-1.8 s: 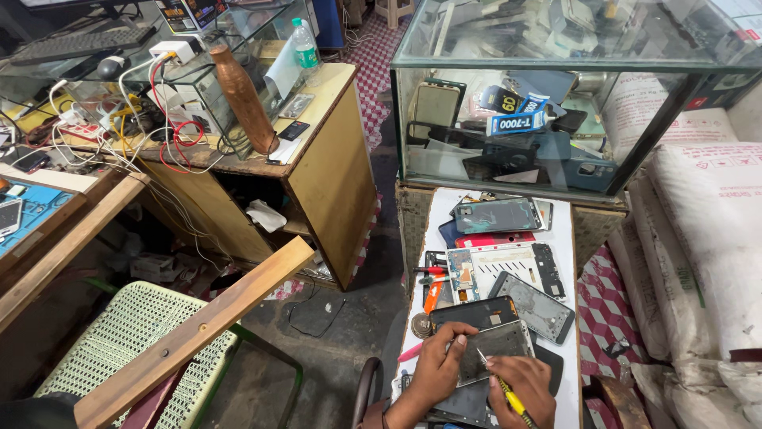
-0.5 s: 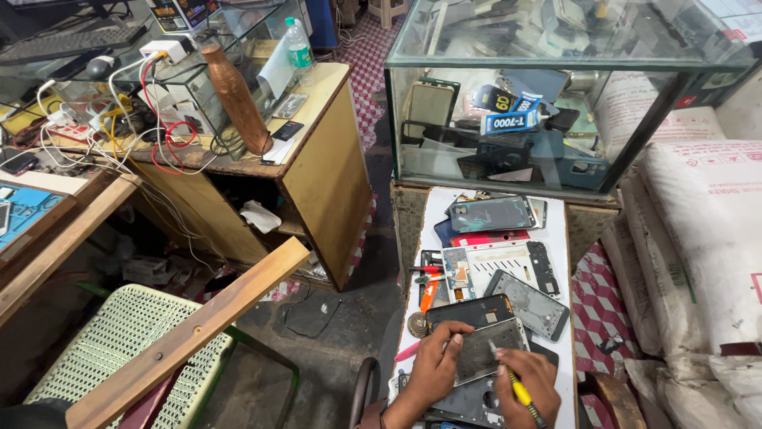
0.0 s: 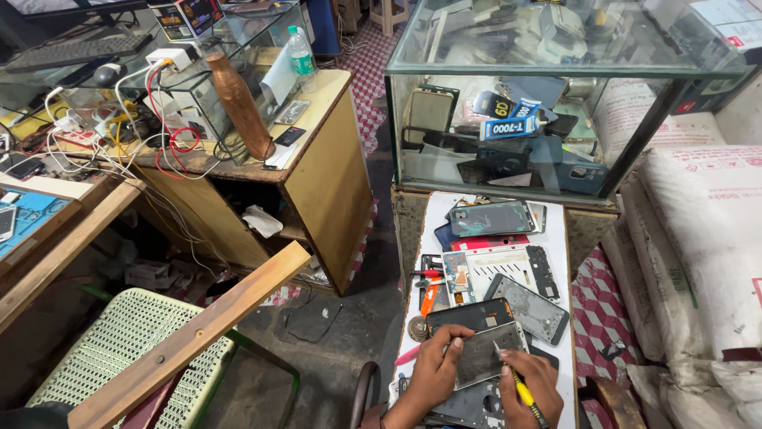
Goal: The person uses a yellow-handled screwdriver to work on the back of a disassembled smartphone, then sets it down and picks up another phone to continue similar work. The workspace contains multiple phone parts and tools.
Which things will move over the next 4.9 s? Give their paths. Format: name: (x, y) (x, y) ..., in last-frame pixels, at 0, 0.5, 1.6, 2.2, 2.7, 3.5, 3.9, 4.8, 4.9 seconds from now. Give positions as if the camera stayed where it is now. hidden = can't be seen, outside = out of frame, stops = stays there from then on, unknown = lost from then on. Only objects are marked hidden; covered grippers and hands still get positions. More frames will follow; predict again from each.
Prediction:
yellow-handled screwdriver: (522, 390) (519, 389) (522, 386) (516, 387) (518, 385) (515, 386) (511, 391) (505, 394) (516, 389)

